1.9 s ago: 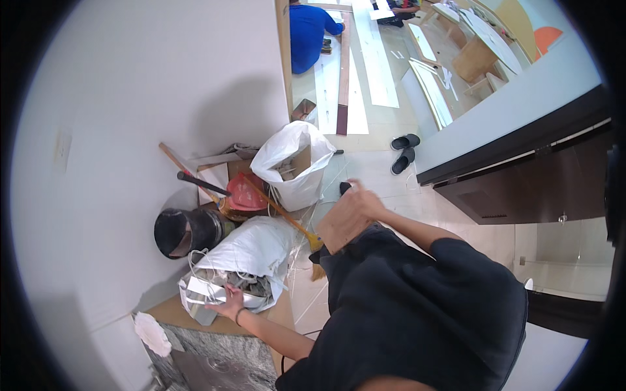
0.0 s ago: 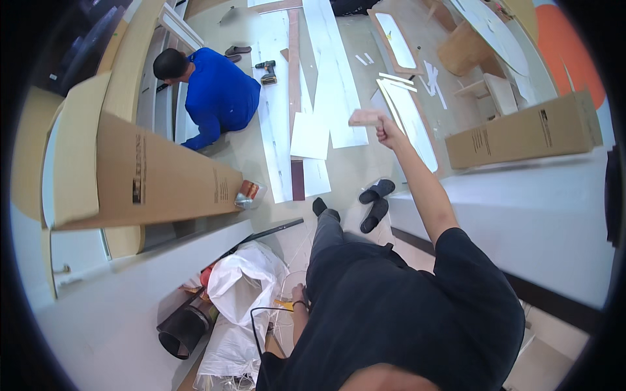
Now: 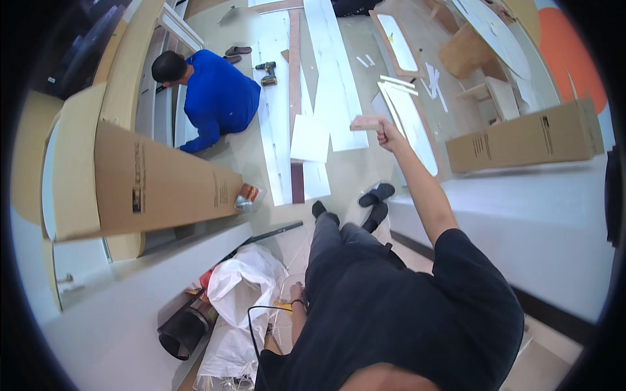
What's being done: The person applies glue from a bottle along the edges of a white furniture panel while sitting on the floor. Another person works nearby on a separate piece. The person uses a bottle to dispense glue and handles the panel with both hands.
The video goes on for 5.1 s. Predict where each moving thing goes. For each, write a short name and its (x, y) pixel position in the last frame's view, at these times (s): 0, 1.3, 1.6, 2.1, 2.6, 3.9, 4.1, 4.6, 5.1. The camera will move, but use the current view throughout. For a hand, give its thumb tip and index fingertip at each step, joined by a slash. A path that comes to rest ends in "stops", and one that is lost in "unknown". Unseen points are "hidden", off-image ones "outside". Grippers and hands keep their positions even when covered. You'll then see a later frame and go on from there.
small plywood piece: (366, 123) (355, 2) hidden hidden hidden hidden hidden hidden hidden
white laminate sheet: (310, 139) (310, 139) (310, 139) (310, 139) (320, 143) (184, 390) (164, 347) (126, 322) (137, 270)
left hand: (294, 282)/(295, 284) (253, 160)/(250, 175) (261, 168)/(262, 181) (285, 264)/(284, 275) (385, 374)/(400, 378) (299, 300)/(298, 295) (261, 294)/(262, 291) (223, 285)/(215, 288) (357, 298)/(350, 306)
right hand: (377, 116)/(378, 125) (366, 3)/(367, 5) (359, 1)/(358, 3) (346, 129)/(340, 122) (322, 122)/(324, 118) outside (133, 390)/(145, 377) (104, 328)/(110, 322) (141, 272)/(146, 266)

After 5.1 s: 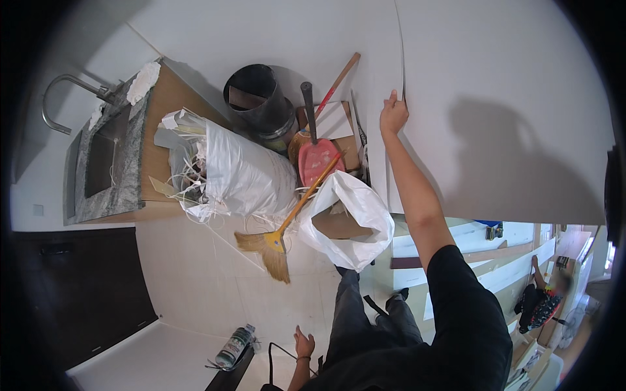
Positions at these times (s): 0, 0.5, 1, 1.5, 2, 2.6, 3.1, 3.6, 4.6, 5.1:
white laminate sheet: (389, 83) (381, 92) (389, 78) (425, 144) hidden hidden hidden hidden hidden hidden
left hand: (310, 335)/(296, 325) (314, 334)/(305, 328) (307, 331)/(297, 324) (298, 299)/(299, 292) (416, 193)/(413, 130) (480, 223)/(478, 211) (558, 207)/(559, 198) (522, 250)/(521, 250) (504, 274)/(503, 269) (504, 331)/(504, 324)
right hand: (392, 91)/(392, 98) (388, 93)/(388, 97) (389, 85)/(391, 85) (334, 155)/(337, 154) (428, 347)/(432, 342) (445, 346)/(442, 347) (420, 362)/(421, 361) (450, 366)/(447, 366) outside (456, 386)/(453, 385)

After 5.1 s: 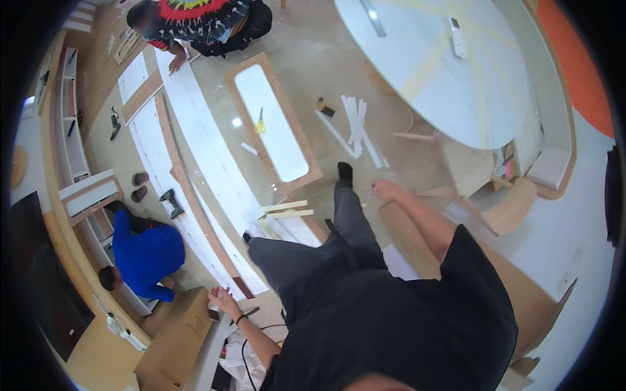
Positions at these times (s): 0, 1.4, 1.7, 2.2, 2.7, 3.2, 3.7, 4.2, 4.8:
plastic bottle of yellow glue: (321, 104) (321, 104) (321, 104) (321, 99) (303, 84) hidden hidden hidden (300, 51)
left hand: (215, 288)/(210, 286) (258, 171)/(252, 172) (250, 129)/(242, 134) (247, 126)/(237, 132) (239, 128)/(234, 132) (241, 129)/(238, 134) (243, 130)/(239, 136) stops
right hand: (371, 192)/(373, 188) (351, 121)/(353, 126) (333, 94)/(343, 102) (316, 91)/(316, 98) (291, 69)/(297, 50) (278, 51)/(278, 43) (288, 32)/(286, 30) (288, 32)/(288, 30) (288, 42)/(285, 42)

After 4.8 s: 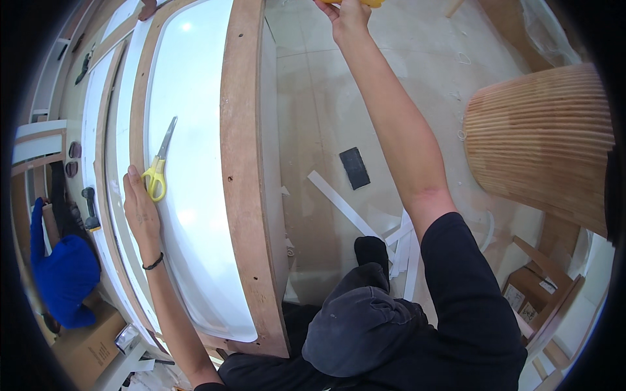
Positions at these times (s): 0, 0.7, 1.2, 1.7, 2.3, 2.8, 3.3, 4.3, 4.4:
plastic bottle of yellow glue: (364, 2) (331, 8) hidden hidden hidden hidden (285, 16) (375, 20) (339, 27)
left hand: (130, 168)/(140, 175) (129, 171)/(132, 171) (129, 171)/(133, 173) (128, 172)/(128, 174) (128, 172)/(130, 176) (127, 172)/(125, 174) (131, 172)/(126, 172) (131, 167)/(139, 170) (129, 168)/(135, 170)
right hand: outside outside outside outside outside outside outside outside/(364, 1) (350, 14)/(367, 14)

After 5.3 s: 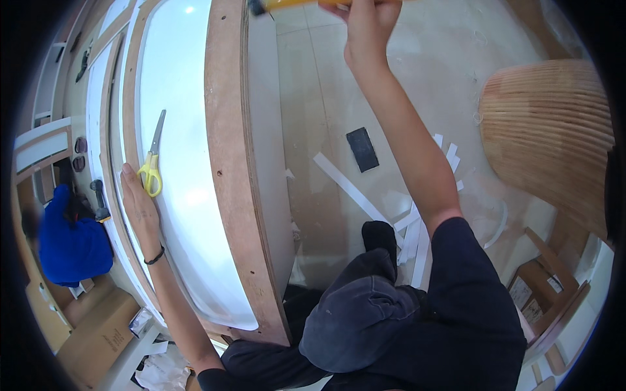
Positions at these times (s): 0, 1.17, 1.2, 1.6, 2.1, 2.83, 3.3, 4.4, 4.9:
plastic bottle of yellow glue: (318, 2) (331, 20) (330, 21) (336, 17) (337, 17) (337, 28) (338, 35) (345, 58) (340, 73)
left hand: (125, 167)/(131, 168) (126, 167)/(127, 168) (126, 166)/(127, 167) (124, 165)/(134, 164) (124, 163)/(136, 167) (125, 165)/(137, 167) (125, 164)/(128, 161) (127, 157)/(137, 158) (125, 160)/(127, 156)
right hand: outside outside (344, 1)/(339, 1) (350, 2)/(363, 1) (350, 7)/(369, 5) outside (346, 27)/(364, 21) (357, 50)/(383, 38) (351, 68)/(371, 59)

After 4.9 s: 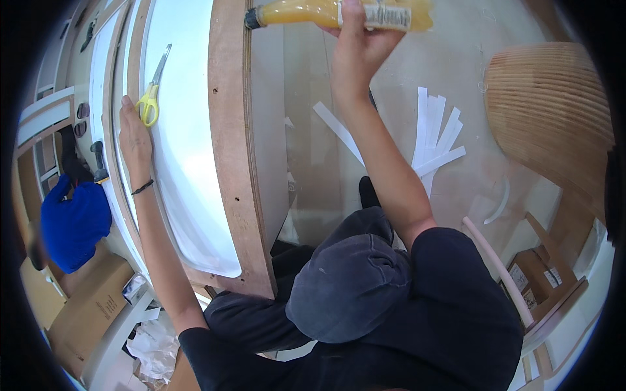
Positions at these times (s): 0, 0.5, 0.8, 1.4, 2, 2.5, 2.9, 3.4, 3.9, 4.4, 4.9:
plastic bottle of yellow glue: (340, 13) (338, 21) (341, 30) (346, 46) (348, 37) (350, 30) (352, 68) (353, 118) (313, 17) outside hidden
right hand: (351, 6)/(371, 4) outside outside (361, 36)/(368, 26) outside (362, 24)/(381, 18) outside (365, 108)/(375, 88) outside outside outside

